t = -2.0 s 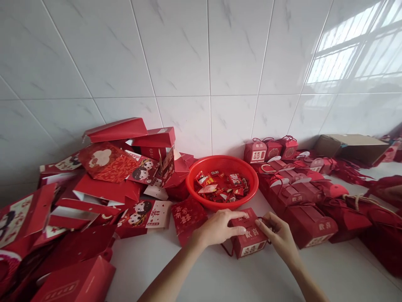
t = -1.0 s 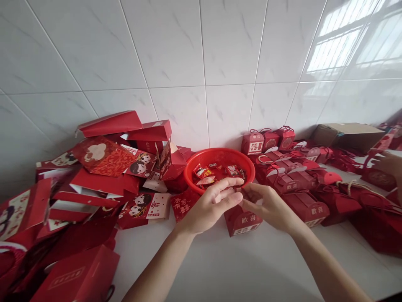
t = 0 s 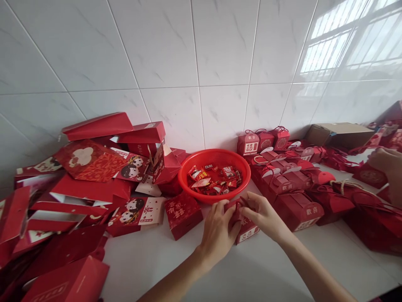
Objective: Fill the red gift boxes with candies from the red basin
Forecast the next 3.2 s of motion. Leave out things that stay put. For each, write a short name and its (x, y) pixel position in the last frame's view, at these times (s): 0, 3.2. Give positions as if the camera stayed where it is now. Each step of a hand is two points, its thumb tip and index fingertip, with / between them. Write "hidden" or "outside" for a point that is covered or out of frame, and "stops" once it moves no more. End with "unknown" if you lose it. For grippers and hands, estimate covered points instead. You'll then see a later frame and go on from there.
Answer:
red gable gift box with cord handles: (245, 223) (257, 149)
left hand: (238, 218)/(240, 212) outside
right hand: (238, 209)/(242, 211) (211, 249)/(217, 260)

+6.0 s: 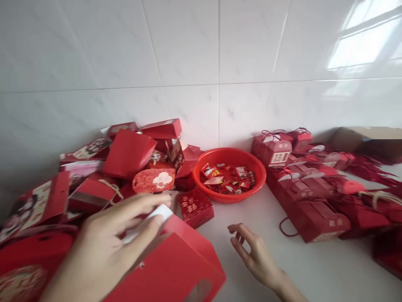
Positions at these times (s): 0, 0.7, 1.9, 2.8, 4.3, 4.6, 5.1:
red open gift box with oval window: (173, 264) (213, 251) (214, 247) (219, 250) (230, 244) (229, 239) (232, 235)
orange-red floral box with cream emblem: (154, 180) (154, 180) hidden (152, 209) (164, 212) stops
left hand: (162, 214)/(161, 201) (221, 214)/(226, 211) unknown
right hand: (232, 239)/(227, 234) (225, 273)/(224, 236) (232, 286)/(224, 227) (231, 278)/(224, 234) (244, 234)/(239, 234) (247, 228)/(245, 232) (248, 188)/(246, 192)

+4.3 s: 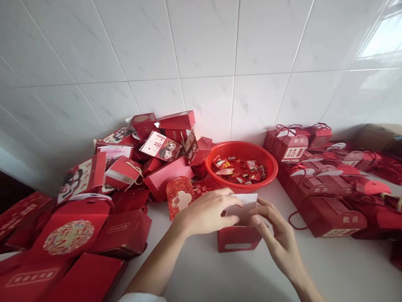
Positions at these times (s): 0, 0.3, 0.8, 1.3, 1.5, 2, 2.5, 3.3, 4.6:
red open gift box with oval window: (239, 226) (238, 223) (242, 219) stops
handful of wrapped candies: hidden hidden hidden hidden hidden hidden (243, 179) (243, 167) (245, 157)
left hand: (236, 217)/(244, 209) (223, 201)/(243, 199) (236, 205)/(250, 206) (228, 174)/(232, 173) (229, 176)/(234, 177) (231, 187)/(237, 179) (239, 182)/(235, 183) (236, 181)/(241, 177) (241, 158)/(243, 164)
right hand: (253, 216)/(249, 217) (257, 212)/(254, 215) (260, 176)/(257, 180) (242, 169)/(241, 169) (243, 184)/(237, 173) (247, 185)/(241, 183) (246, 181)/(237, 179) (246, 166)/(245, 164) (248, 159)/(252, 158)

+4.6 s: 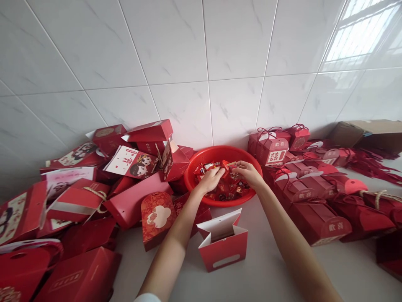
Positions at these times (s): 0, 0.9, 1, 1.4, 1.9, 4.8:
handful of wrapped candies: (227, 167) (227, 168) (227, 168) (234, 171) (233, 170) (229, 176)
left hand: (224, 168)/(226, 174) (226, 180)/(226, 163) (224, 179)/(225, 162) (219, 182)/(222, 181) (223, 191)/(220, 189) unknown

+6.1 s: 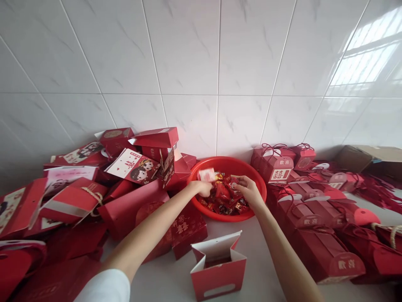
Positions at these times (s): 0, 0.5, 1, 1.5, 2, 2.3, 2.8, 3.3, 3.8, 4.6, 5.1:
handful of wrapped candies: (232, 184) (233, 184) (233, 184) (235, 184) (236, 182) (242, 181) stops
pale pink square candy packet: (207, 175) (223, 169) stops
left hand: (216, 197)/(215, 194) (220, 204)/(218, 198) (221, 199)/(216, 197) (219, 184)/(223, 181) (230, 172)/(234, 172) (224, 201)/(229, 202) (224, 197)/(229, 196) (229, 207)/(237, 207) (221, 186)/(230, 182) (223, 190)/(232, 181) (224, 190)/(230, 184)
right hand: (231, 184)/(233, 179) (231, 184)/(234, 180) (232, 184)/(234, 181) (233, 184)/(235, 181) (236, 180)/(237, 180) (241, 175)/(243, 178) (241, 176)/(242, 177) (242, 175)/(244, 176) (242, 175)/(240, 176) stops

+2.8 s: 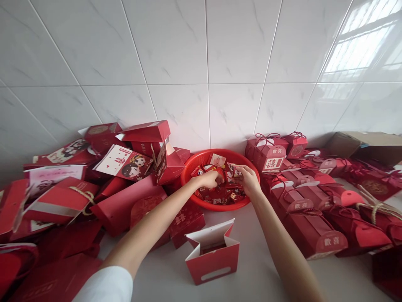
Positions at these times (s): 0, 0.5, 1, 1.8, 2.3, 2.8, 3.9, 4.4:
handful of wrapped candies: (234, 172) (234, 173) (234, 173) (235, 172) (235, 173) (234, 173) (229, 170) (225, 172)
left hand: (219, 188)/(224, 187) (224, 198)/(232, 197) (215, 178)/(224, 174) (217, 182)/(227, 173) (218, 182)/(224, 176) (216, 186)/(224, 176) (223, 166)/(224, 153) (215, 175)/(211, 151)
right hand: (234, 167)/(235, 168) (235, 167)/(237, 168) (235, 167)/(234, 168) (235, 166)/(234, 168) (234, 167)/(233, 168) (233, 167)/(232, 168) (230, 166)/(230, 167) (224, 170)/(226, 170)

